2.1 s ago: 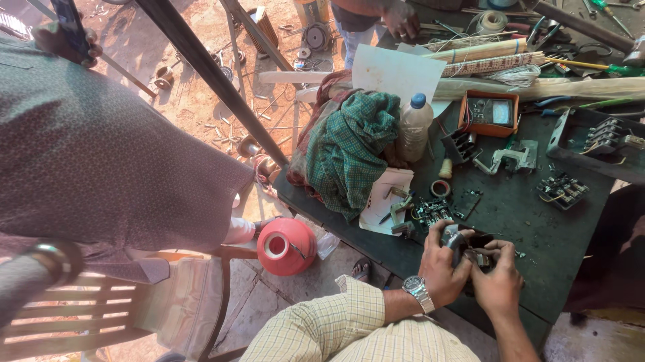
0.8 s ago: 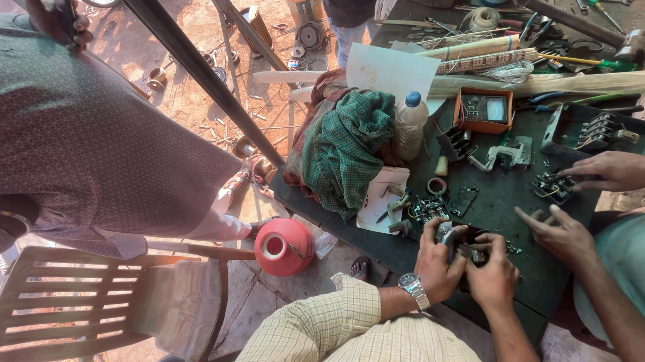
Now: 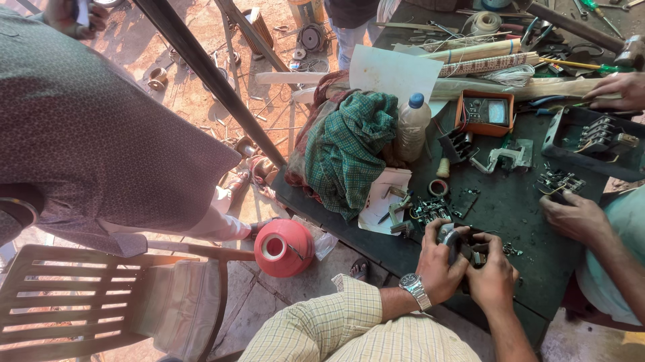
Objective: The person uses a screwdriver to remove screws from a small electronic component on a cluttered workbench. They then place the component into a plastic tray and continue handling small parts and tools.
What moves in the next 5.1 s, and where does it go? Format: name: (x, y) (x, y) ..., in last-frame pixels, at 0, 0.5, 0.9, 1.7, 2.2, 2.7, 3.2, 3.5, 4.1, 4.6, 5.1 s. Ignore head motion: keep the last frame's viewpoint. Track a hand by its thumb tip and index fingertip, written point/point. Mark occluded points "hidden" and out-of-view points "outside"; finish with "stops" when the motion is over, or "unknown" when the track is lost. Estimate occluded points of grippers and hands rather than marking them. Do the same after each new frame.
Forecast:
left hand: (465, 256)/(464, 228) (463, 255)/(464, 226) (463, 255)/(464, 225) (459, 256)/(461, 225) (454, 253)/(455, 226) (456, 253)/(458, 224) (456, 255)/(458, 225) (454, 255)/(458, 223) (462, 248)/(460, 224) (462, 242)/(462, 224) (466, 243)/(466, 223)
right hand: (461, 254)/(478, 237) (465, 255)/(480, 235) (466, 256)/(475, 240) (461, 251)/(476, 244) (458, 250)/(475, 245) (458, 248)/(474, 243) (481, 243)/(485, 241) (495, 247)/(498, 243) (482, 264)/(485, 257) (469, 265)/(468, 252) (463, 252)/(465, 239)

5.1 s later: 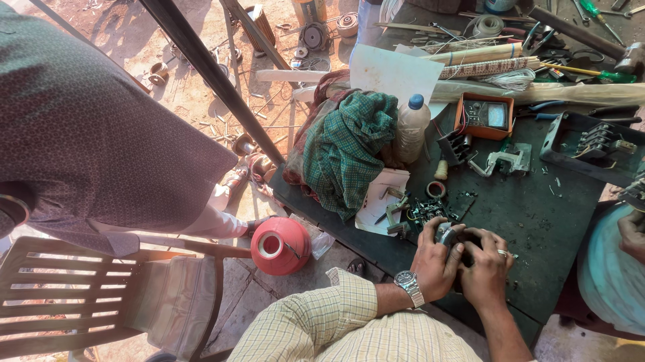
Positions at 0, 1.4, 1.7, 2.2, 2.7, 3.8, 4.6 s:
left hand: (462, 247)/(463, 226) (464, 240)/(442, 213) (466, 254)/(435, 215) (466, 251)/(455, 214) (466, 250)/(455, 213) (462, 252)/(451, 216) (457, 251)/(448, 215)
right hand: (459, 255)/(461, 242) (460, 259)/(455, 246) (460, 257)/(459, 242) (460, 260)/(461, 245) (462, 254)/(457, 243) (462, 248)/(457, 227) (461, 258)/(455, 238)

